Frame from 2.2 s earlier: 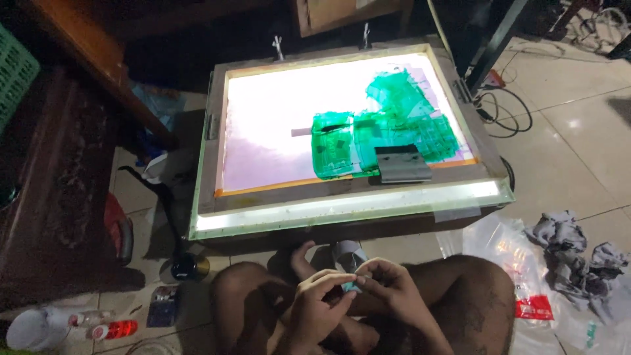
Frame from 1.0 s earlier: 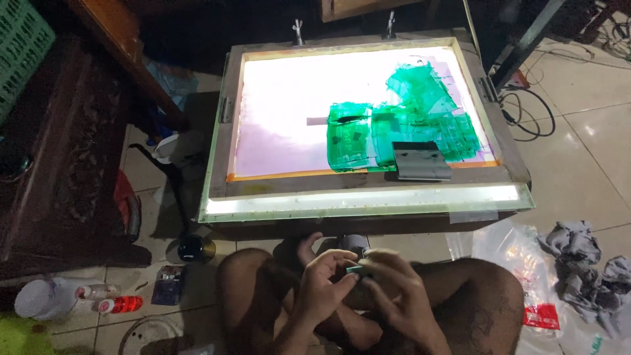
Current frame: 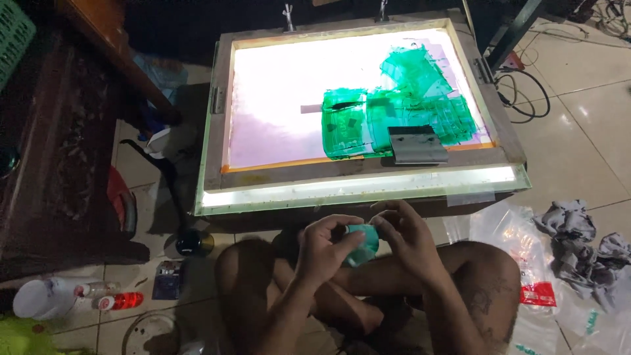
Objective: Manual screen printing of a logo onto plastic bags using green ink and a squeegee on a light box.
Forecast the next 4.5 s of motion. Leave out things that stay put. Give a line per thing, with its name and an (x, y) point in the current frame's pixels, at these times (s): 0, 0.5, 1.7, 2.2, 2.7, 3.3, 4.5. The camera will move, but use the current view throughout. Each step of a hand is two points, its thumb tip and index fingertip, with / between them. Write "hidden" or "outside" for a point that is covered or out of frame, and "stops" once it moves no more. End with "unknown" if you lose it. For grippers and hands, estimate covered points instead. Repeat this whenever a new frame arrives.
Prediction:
green-stained cleaning rag: (361, 244) (355, 240) (352, 251) (357, 259) (359, 239) (399, 231) (379, 233)
white plastic Unisol solvent bottle: hidden (202, 352) (202, 352) hidden hidden (318, 220) (298, 179)
right hand: (376, 223)/(373, 206) (369, 252)/(366, 237) (355, 249)/(348, 245) (364, 258)/(355, 249) (367, 237)/(362, 227) (408, 228)/(401, 216) (394, 215)/(386, 205)

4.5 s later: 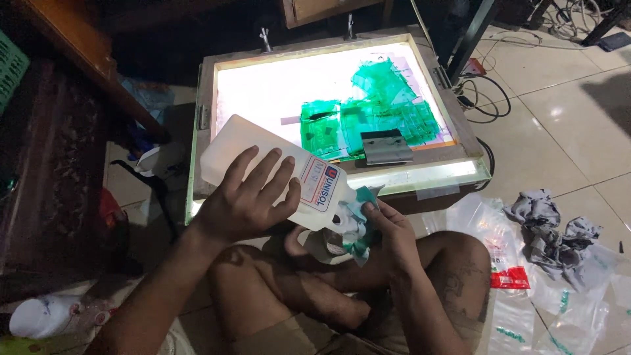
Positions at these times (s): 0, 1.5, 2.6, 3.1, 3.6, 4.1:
green-stained cleaning rag: (357, 225) (358, 225) (362, 235) (347, 230) (355, 229) (359, 238)
white plastic Unisol solvent bottle: (278, 176) (275, 150) (257, 249) hidden hidden hidden
metal-handled squeegee: (385, 148) (385, 148) (385, 148) (385, 148) (385, 148) (373, 141)
left hand: (291, 181)/(292, 179) (278, 157)/(294, 161) (255, 279)/(234, 276) unknown
right hand: (368, 207)/(362, 200) (369, 207)/(361, 200) (374, 220)/(366, 215) (361, 210)/(358, 206) (373, 216)/(367, 208) (375, 231)/(366, 227)

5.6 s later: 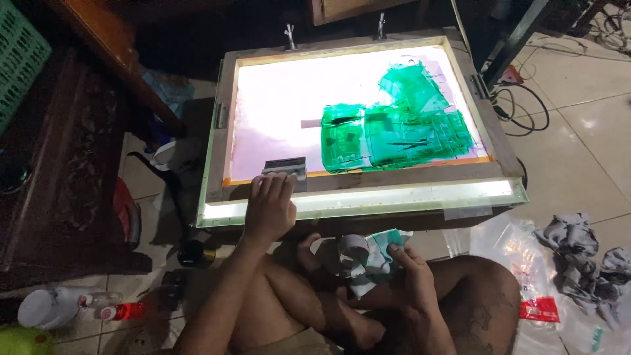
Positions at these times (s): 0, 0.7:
left hand: (287, 200)/(294, 175) (295, 187)/(315, 192)

